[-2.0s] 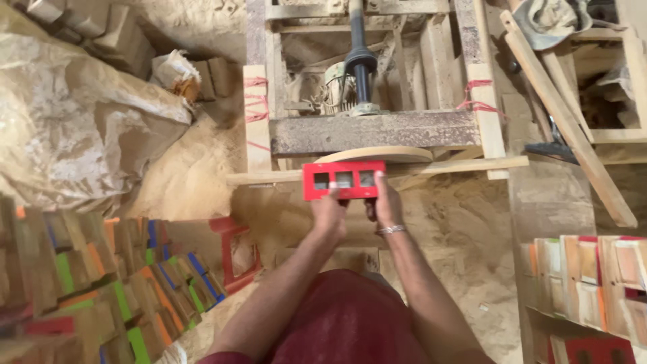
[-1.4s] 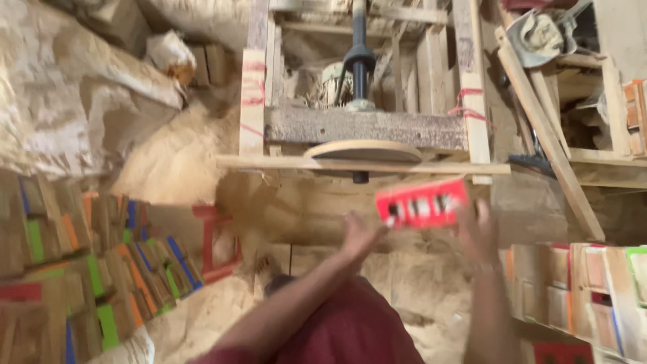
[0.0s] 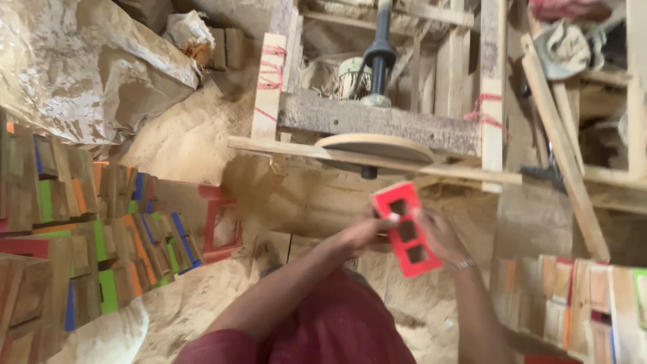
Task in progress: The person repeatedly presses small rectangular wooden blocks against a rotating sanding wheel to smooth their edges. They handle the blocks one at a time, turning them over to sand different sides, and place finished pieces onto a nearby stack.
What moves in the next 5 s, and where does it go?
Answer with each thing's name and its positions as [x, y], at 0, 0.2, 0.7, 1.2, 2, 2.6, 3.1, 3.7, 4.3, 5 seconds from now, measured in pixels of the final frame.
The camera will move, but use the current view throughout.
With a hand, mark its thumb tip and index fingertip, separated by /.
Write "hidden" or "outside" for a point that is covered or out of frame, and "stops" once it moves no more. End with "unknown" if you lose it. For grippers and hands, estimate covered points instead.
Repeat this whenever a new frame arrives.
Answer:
red-faced wooden block with three square holes: [406, 230] [373, 205] [366, 185] [348, 213] [320, 185] [378, 182] [359, 190] [343, 194] [372, 210] outside
left hand: [396, 217]/[397, 208] [351, 199]/[359, 194] [342, 171]/[357, 177] [352, 191]/[358, 196] [302, 176]/[308, 185] [350, 178]/[362, 181] [344, 179]/[352, 180] [316, 201]/[332, 209] [338, 216]/[327, 202] outside/[452, 360]
right hand: [414, 208]/[404, 214] [419, 198]/[405, 194] [399, 200]/[378, 201] [377, 192]/[365, 190] [359, 182]/[354, 179] [402, 179]/[395, 182] [382, 211]/[361, 213] [366, 168]/[362, 177] [398, 204]/[383, 199] outside

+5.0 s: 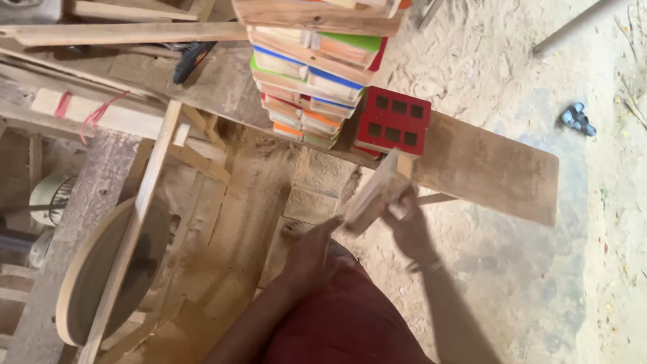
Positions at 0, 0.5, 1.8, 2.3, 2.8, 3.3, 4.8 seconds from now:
red-faced wooden block with three square holes: [379, 192] [368, 101] hidden hidden hidden [409, 118] [409, 118]
red-faced wooden block with three square holes: hidden hidden outside outside [238, 324] [168, 339] [209, 316]
left hand: [347, 264]/[337, 222] [280, 270]/[269, 259] outside outside [238, 352]/[241, 345] [181, 345]/[179, 343] [186, 332]/[203, 315]
right hand: [378, 206]/[391, 175] [366, 97]/[378, 89] [282, 308]/[278, 290] outside [250, 296]/[244, 285] [161, 308]/[191, 318] [190, 305]/[208, 310]

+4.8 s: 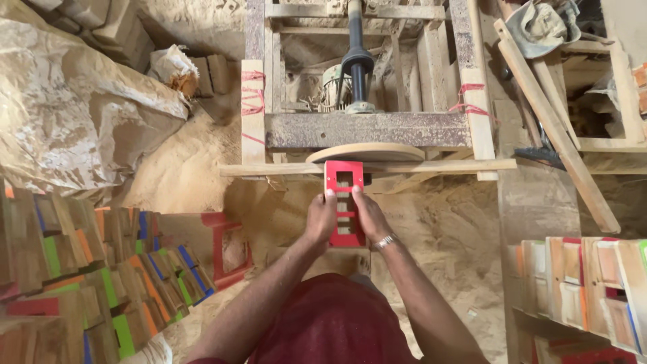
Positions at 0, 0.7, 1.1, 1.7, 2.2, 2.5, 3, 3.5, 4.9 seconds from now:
red-faced wooden block with three square holes: [345, 203] [416, 193] [349, 209] [336, 178] [420, 182] [380, 237] [343, 196] [403, 192] [357, 232]
left hand: [332, 189]/[342, 197] [409, 188]/[406, 188] [333, 207]/[335, 201] [329, 183]/[319, 170] [403, 204]/[404, 202] [373, 233]/[371, 219] [336, 188]/[340, 190] [394, 184]/[393, 193] [359, 209]/[359, 201]
right hand: [357, 189]/[342, 199] [428, 185]/[412, 194] [391, 205]/[383, 201] [373, 168]/[362, 191] [471, 190]/[464, 185] [395, 213]/[401, 207] [354, 182]/[345, 194] [415, 183]/[401, 187] [383, 205]/[370, 202]

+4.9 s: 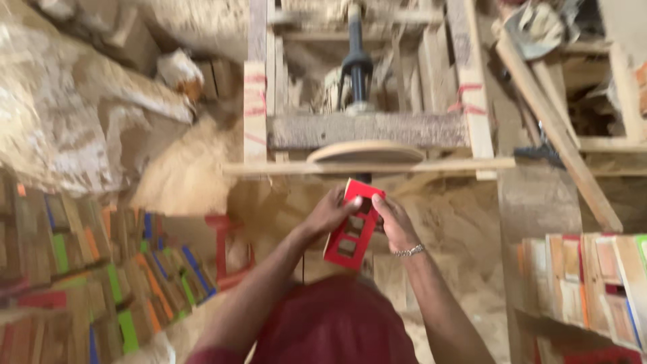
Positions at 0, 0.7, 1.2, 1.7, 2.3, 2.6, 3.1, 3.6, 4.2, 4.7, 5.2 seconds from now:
red-faced wooden block with three square holes: [354, 224] [341, 192] [363, 212] [373, 180] [351, 220] [352, 195] [332, 192] [484, 281] outside outside hidden
left hand: [356, 202]/[356, 194] [315, 195]/[327, 199] [335, 208]/[332, 200] [344, 174]/[355, 171] [347, 198]/[343, 185] [324, 209]/[340, 208] [304, 186]/[314, 192] [387, 272]/[403, 269] [404, 316]/[421, 301] [346, 303]/[346, 287] [271, 293]/[265, 273]
right hand: [379, 198]/[367, 196] [369, 171]/[359, 180] [393, 201]/[383, 202] [396, 170]/[388, 177] [369, 188]/[358, 189] [370, 167]/[362, 177] [362, 170]/[352, 177] [459, 288]/[439, 260] outside outside [370, 296]/[369, 272]

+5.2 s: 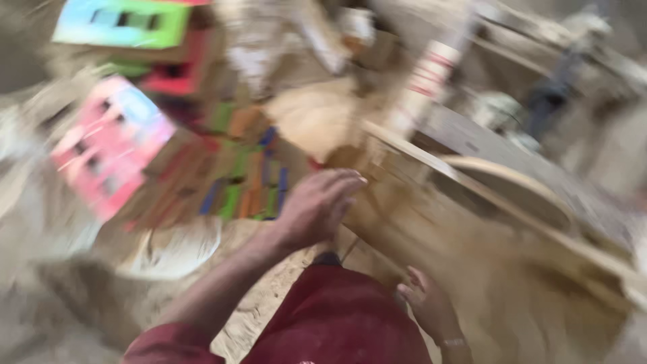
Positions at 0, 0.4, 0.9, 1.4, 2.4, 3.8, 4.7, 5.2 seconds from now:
red-faced wooden block with three square holes: [136, 119] [128, 116] [139, 144] [411, 211] [463, 194] [463, 221] [430, 181] [464, 200]
left hand: [347, 204]/[356, 184] [180, 158]/[146, 140] [179, 179]/[157, 179] [394, 264]/[376, 221] [438, 197]/[435, 191] [453, 209]/[450, 218] [406, 185]/[407, 175] [445, 204]/[439, 189]
right hand: [400, 287]/[410, 270] [388, 263]/[395, 244] [381, 272]/[385, 254] [425, 243]/[421, 236] [500, 214]/[469, 224] [478, 216]/[454, 220] [464, 205]/[437, 208] [505, 220]/[480, 230]

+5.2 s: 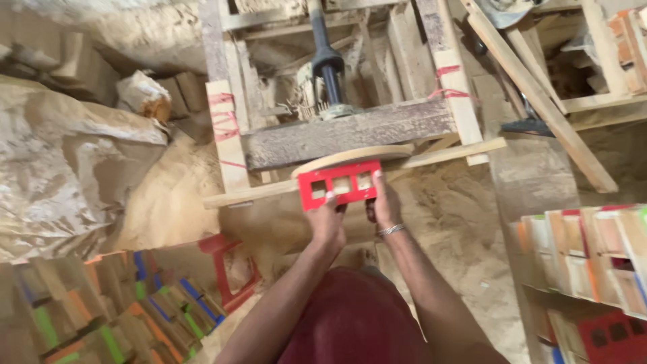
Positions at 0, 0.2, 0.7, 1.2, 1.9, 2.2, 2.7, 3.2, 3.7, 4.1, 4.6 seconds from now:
red-faced wooden block with three square holes: [341, 185] [382, 168] [378, 239] [335, 206] [420, 222] [377, 227] [367, 191] [348, 220] [336, 213] [331, 202] [344, 260]
left hand: [333, 193]/[321, 183] [376, 178]/[364, 173] [367, 243]/[365, 223] [323, 200]/[332, 207] [410, 236]/[402, 209] [370, 230]/[358, 208] [343, 187]/[349, 185] [340, 206]/[341, 196] [312, 233]/[323, 231] [303, 209]/[312, 204] [316, 262]/[310, 238]
right hand: [382, 172]/[372, 193] [424, 157]/[413, 180] [389, 221]/[396, 208] [343, 183]/[341, 193] [434, 219]/[431, 201] [402, 230]/[406, 204] [398, 177]/[389, 182] [374, 231]/[362, 233] [364, 187]/[354, 190] [358, 176]/[360, 183] [371, 264]/[375, 244]

